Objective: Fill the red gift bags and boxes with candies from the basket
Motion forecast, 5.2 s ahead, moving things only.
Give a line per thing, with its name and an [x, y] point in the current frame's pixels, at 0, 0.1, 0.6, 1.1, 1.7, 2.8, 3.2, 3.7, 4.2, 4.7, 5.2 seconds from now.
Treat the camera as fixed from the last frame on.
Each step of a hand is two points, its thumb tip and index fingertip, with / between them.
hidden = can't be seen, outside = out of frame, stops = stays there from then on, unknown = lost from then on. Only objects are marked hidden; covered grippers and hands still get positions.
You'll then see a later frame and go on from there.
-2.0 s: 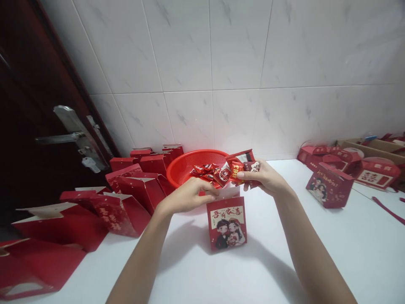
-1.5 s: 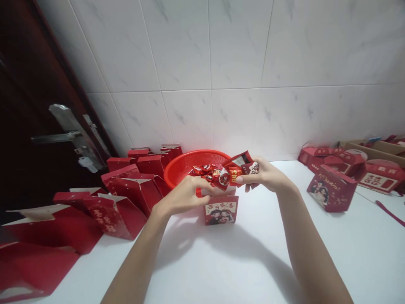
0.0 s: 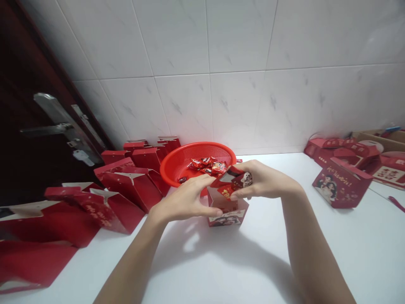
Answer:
red gift box with wedding couple picture: [227, 208] [227, 208] [227, 207] [226, 208] [237, 213] [235, 206] [234, 201] [227, 201] [224, 199] [232, 202] [231, 199]
bunch of red wrapped candies: [233, 182] [230, 183] [222, 169] [221, 162] [249, 177] [237, 189] [231, 187] [221, 190] [220, 195] hidden hidden
left hand: [223, 213]/[229, 183] [223, 213]/[230, 181] [222, 210]/[224, 188] [220, 209]/[225, 186] [230, 223]/[240, 223] [223, 209]/[243, 197] [222, 213]/[230, 200] [220, 209]/[222, 199] [218, 207]/[222, 197] [221, 212]/[237, 194] [220, 195]/[234, 189]
right hand: [230, 199]/[227, 189] [228, 200]/[226, 190] [212, 180]/[215, 178] [211, 173]/[212, 166] [249, 181]/[246, 175] [242, 188]/[238, 186] [243, 185]/[226, 189] [235, 182]/[224, 191] [231, 181]/[222, 189] [237, 186]/[229, 193] [238, 176]/[240, 169]

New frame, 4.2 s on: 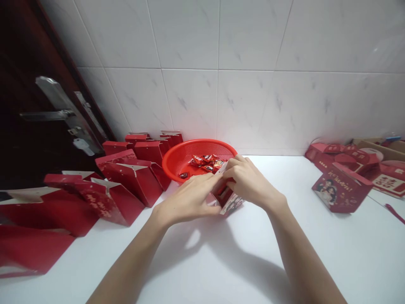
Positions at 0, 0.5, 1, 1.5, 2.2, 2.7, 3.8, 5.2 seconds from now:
red gift box with wedding couple picture: [228, 196] [236, 199] [235, 197] [230, 193] [221, 199] stops
left hand: [222, 204]/[225, 194] [224, 208]/[240, 192] [224, 192]/[238, 187] [223, 191]/[231, 184] [206, 183]/[214, 184] [212, 189]/[215, 187] [212, 181]/[208, 188] [213, 181]/[209, 187]
right hand: [234, 179]/[225, 186] [241, 184]/[233, 190] [243, 174]/[244, 167] [239, 183]/[230, 166] [237, 179]/[236, 178] [229, 182]/[231, 186] [231, 181]/[238, 187] [232, 181]/[241, 185]

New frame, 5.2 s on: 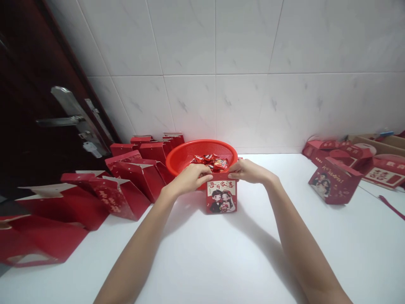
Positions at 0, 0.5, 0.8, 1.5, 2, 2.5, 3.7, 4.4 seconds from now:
red gift box with wedding couple picture: [221, 193] [221, 194] [221, 193] [220, 199] [220, 209] stops
left hand: [213, 176]/[210, 182] [213, 175]/[209, 180] [214, 176]/[208, 181] [209, 180]/[210, 179] [210, 187]/[209, 189] [210, 188]/[210, 186] [211, 189]/[211, 191] [211, 190]/[213, 190]
right hand: [231, 176]/[239, 179] [226, 175]/[227, 181] [228, 176]/[225, 175] [230, 183]/[230, 187] [234, 191]/[234, 197] [235, 192]/[233, 197] [236, 193]/[237, 199] [236, 193]/[234, 190]

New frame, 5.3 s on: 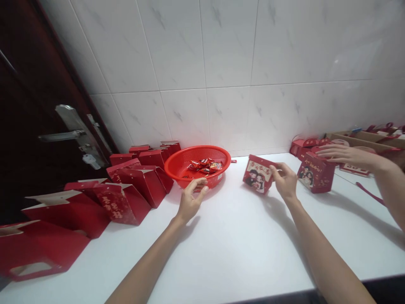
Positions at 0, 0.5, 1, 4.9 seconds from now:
red gift box with wedding couple picture: [259, 175] [303, 175] [306, 173] [306, 173]
red gift bag with oval window: [38, 249] [38, 249] [38, 249] [143, 199]
left hand: [206, 187]/[207, 180] [206, 188]/[209, 185] [207, 189]/[208, 187] [129, 165]/[134, 162]
right hand: [270, 165]/[270, 168] [313, 169]/[314, 168] [296, 164]/[298, 159] [220, 187]/[219, 191]

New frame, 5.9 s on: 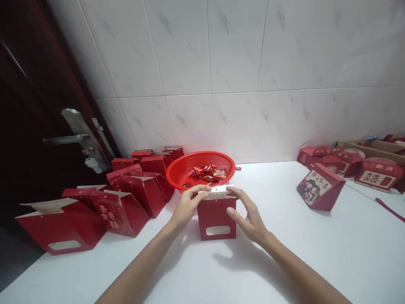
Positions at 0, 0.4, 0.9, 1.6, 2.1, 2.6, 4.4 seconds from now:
left hand: [210, 192]/[211, 192] [212, 193]/[212, 198] [204, 174]/[209, 177] [222, 190]/[206, 199] [224, 196]/[237, 186] [204, 168]/[207, 169] [206, 198]/[210, 193]
right hand: [229, 206]/[226, 189] [235, 205]/[227, 194] [247, 187]/[242, 188] [243, 188]/[240, 198] [242, 189]/[236, 205] [238, 192]/[235, 207] [233, 196]/[238, 210]

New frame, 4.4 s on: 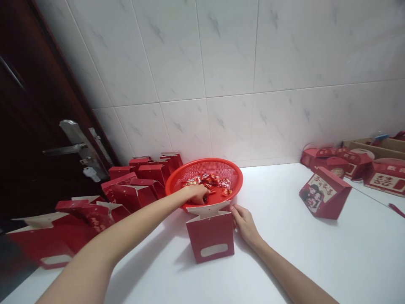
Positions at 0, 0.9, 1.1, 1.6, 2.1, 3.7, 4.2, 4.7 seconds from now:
left hand: [203, 206]/[207, 201] [224, 196]/[228, 190] [215, 183]/[221, 184] [206, 174]/[205, 176] [204, 175]/[205, 170] [213, 189]/[215, 185] [213, 189]/[218, 188] [205, 171]/[206, 176]
right hand: [229, 205]/[235, 220] [229, 205]/[232, 218] [229, 205]/[232, 219] [228, 207]/[231, 220] [228, 207]/[227, 219] [242, 194]/[242, 196] stops

